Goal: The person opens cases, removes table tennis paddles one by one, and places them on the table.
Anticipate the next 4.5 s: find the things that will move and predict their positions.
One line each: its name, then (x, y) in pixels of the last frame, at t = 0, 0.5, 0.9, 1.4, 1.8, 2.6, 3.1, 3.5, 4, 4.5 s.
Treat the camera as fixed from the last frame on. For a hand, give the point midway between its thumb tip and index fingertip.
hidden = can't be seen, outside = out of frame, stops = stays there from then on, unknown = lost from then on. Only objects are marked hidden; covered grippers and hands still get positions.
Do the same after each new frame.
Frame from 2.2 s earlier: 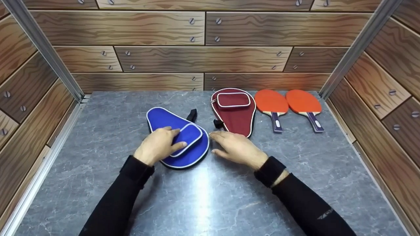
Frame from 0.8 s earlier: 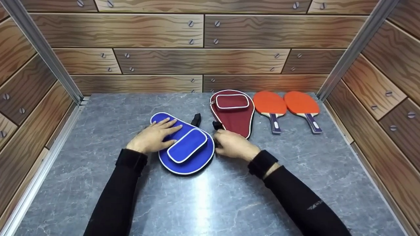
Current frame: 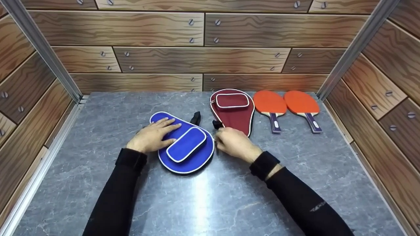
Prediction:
blue paddle case: (184, 143) (184, 143) (184, 143) (184, 143) (183, 142) (181, 137) (181, 135) stops
right hand: (225, 146) (226, 149) (224, 156) (220, 165) (223, 155) (226, 138) (226, 132) (226, 134) (225, 138) (223, 145)

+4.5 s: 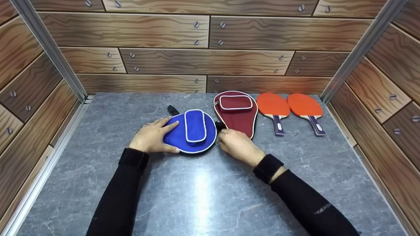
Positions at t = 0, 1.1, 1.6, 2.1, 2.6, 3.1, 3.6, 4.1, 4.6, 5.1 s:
left hand: (186, 139) (186, 139) (186, 138) (185, 139) (184, 140) (193, 141) (196, 145) unknown
right hand: (226, 146) (215, 156) (219, 151) (225, 144) (227, 137) (225, 132) (221, 131) (221, 134) (219, 141) (215, 146)

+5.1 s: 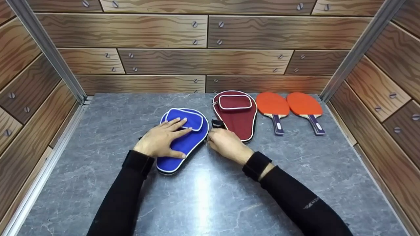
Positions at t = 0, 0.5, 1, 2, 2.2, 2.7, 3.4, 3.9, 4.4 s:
left hand: (195, 146) (195, 145) (195, 145) (195, 141) (196, 141) (195, 140) (189, 141) (188, 140) (192, 140)
right hand: (215, 146) (210, 152) (205, 158) (209, 154) (209, 154) (214, 149) (220, 137) (217, 133) (212, 133)

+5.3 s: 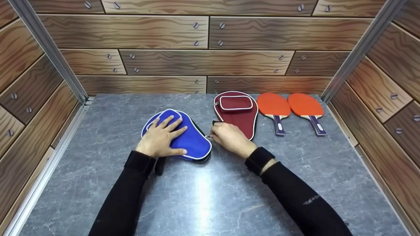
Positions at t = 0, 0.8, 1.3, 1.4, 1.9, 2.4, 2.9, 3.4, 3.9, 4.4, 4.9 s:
right hand: (218, 140) (222, 148) (223, 153) (223, 154) (222, 159) (219, 163) (213, 166) (206, 166) (206, 164) (216, 153) (225, 146)

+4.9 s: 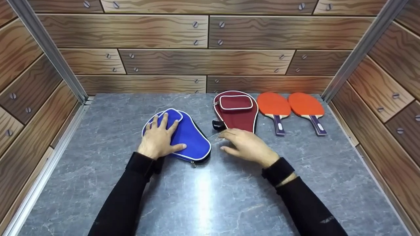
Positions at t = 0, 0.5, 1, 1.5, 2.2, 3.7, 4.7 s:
blue paddle case: (177, 134) (184, 141) (189, 149) (190, 149) (189, 149) (191, 138) (184, 138)
left hand: (189, 135) (196, 144) (203, 156) (205, 169) (207, 175) (204, 158) (184, 151)
right hand: (225, 146) (226, 150) (225, 152) (226, 152) (226, 152) (225, 158) (229, 155)

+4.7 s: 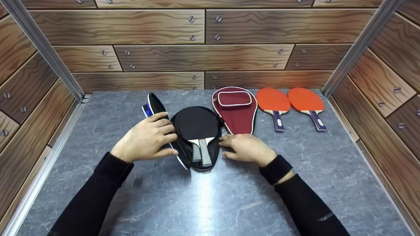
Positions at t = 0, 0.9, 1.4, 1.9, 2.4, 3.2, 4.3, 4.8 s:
blue paddle case: (182, 136) (175, 139) stops
left hand: (182, 148) (173, 152) (171, 158) (171, 161) (179, 158) (204, 162) (212, 162) (209, 159)

